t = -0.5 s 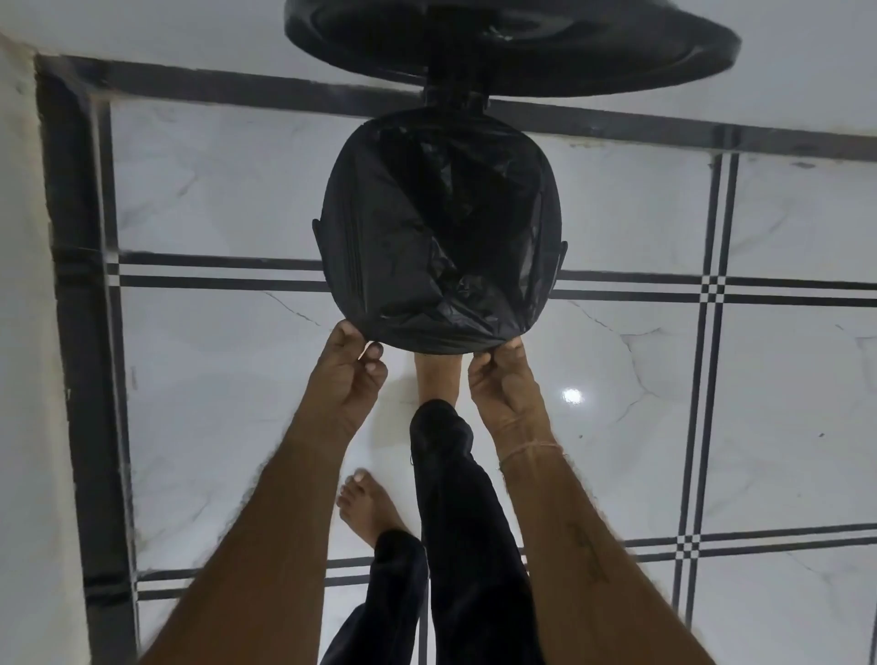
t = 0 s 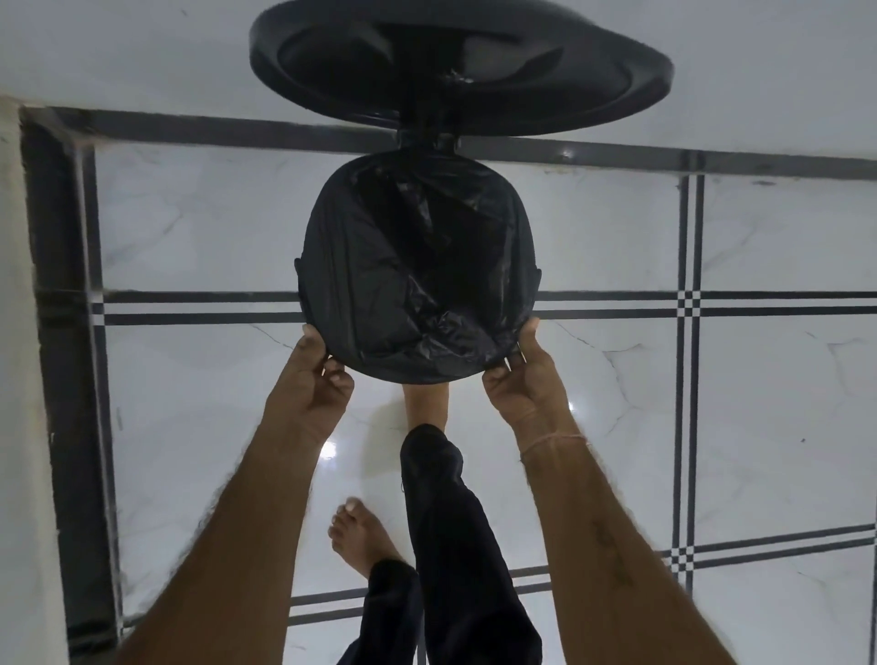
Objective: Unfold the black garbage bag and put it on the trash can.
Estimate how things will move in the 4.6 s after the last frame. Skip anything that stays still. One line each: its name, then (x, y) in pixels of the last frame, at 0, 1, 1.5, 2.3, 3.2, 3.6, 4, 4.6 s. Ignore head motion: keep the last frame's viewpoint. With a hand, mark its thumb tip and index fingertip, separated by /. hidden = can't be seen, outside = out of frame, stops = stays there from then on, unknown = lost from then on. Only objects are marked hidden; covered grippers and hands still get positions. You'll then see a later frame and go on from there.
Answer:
left hand: (315, 325)/(331, 328) (300, 281)/(306, 298) (298, 265)/(319, 297) (294, 263)/(317, 299) (296, 235)/(287, 246) (366, 134)/(362, 171) (312, 172)/(328, 211) (275, 248)/(278, 283)
right hand: (509, 313)/(475, 321) (537, 287)/(511, 299) (375, 280)/(381, 254) (395, 283)/(405, 280) (466, 219)/(480, 200) (462, 157)/(465, 186) (503, 180)/(500, 231) (545, 243)/(531, 273)

